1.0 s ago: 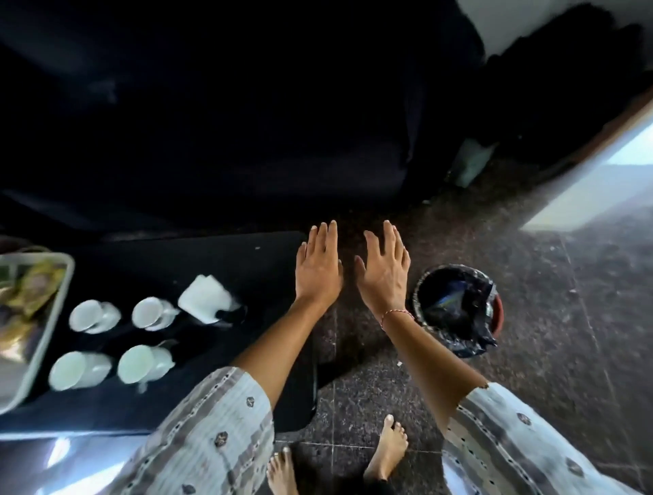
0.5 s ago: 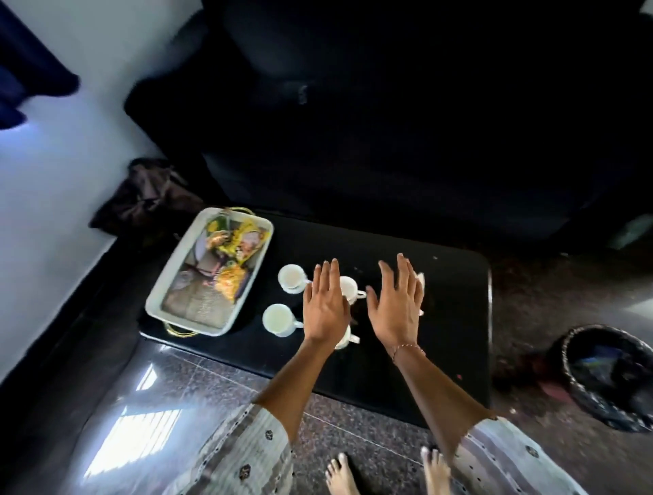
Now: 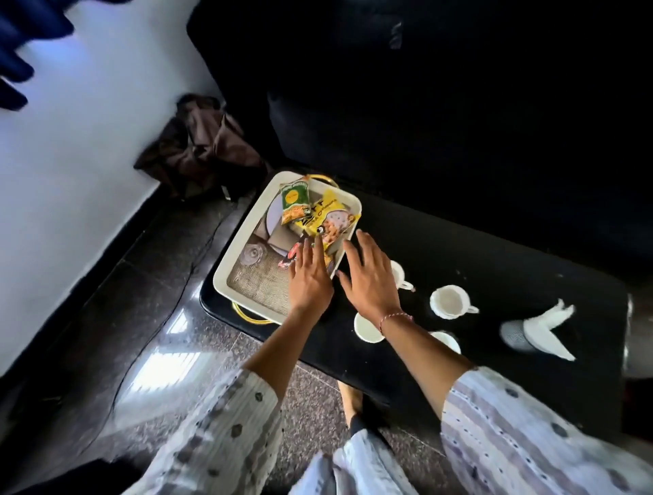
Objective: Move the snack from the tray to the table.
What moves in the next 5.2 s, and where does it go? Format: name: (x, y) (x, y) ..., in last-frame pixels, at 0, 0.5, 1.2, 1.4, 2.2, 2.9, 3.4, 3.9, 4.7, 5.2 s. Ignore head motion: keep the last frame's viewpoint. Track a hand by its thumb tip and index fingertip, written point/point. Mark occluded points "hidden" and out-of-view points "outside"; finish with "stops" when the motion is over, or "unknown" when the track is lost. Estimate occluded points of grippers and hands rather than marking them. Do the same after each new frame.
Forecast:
brown Mixture snack packet: (304, 257) (306, 263) (380, 216) (401, 224) (399, 233) stops
green snack packet: (296, 201) (296, 201) (296, 201) (296, 201) (296, 201) (304, 195) (390, 199) (460, 220) (456, 249) (456, 248)
left hand: (328, 266)/(311, 235) (296, 254)/(291, 266) (367, 183)/(359, 192) (396, 211)/(393, 212) (344, 208)/(345, 192) (296, 187)/(299, 184) (385, 190)/(382, 187) (460, 227)/(452, 216) (443, 234)/(438, 227) (363, 199)/(365, 194)
right hand: (341, 274)/(348, 243) (311, 259)/(324, 245) (381, 207)/(390, 224) (409, 215)/(403, 223) (358, 196)/(370, 180) (307, 194)/(313, 190) (385, 214)/(394, 201) (478, 218)/(496, 188) (461, 256)/(472, 256) (387, 204)/(383, 200)

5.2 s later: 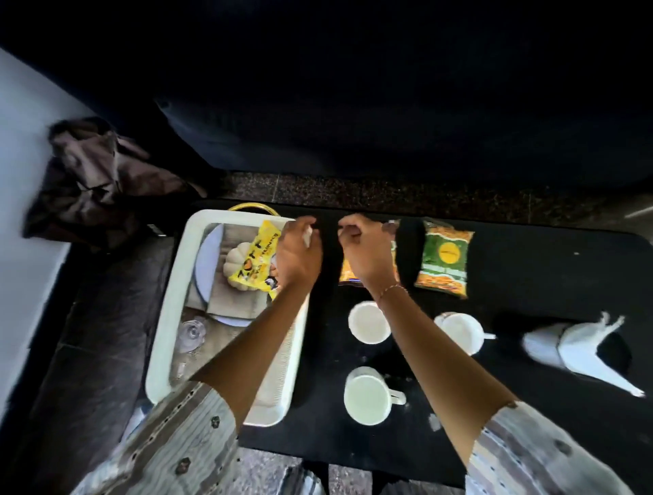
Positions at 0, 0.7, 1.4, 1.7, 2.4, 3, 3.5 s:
yellow Zoff soya chunks packet: (262, 259) (268, 258) (378, 218) (503, 226) (542, 271) (538, 273) (537, 273)
left hand: (313, 231)/(313, 220) (256, 265)/(251, 267) (379, 218)/(369, 216) (493, 211)/(471, 216) (498, 264)/(495, 265) (482, 271)/(479, 232) (436, 261)/(437, 230)
right hand: (345, 233)/(339, 227) (285, 268)/(301, 225) (375, 244)/(375, 227) (510, 224)/(498, 216) (550, 265)/(552, 259) (559, 265)/(568, 252) (453, 261)/(454, 245)

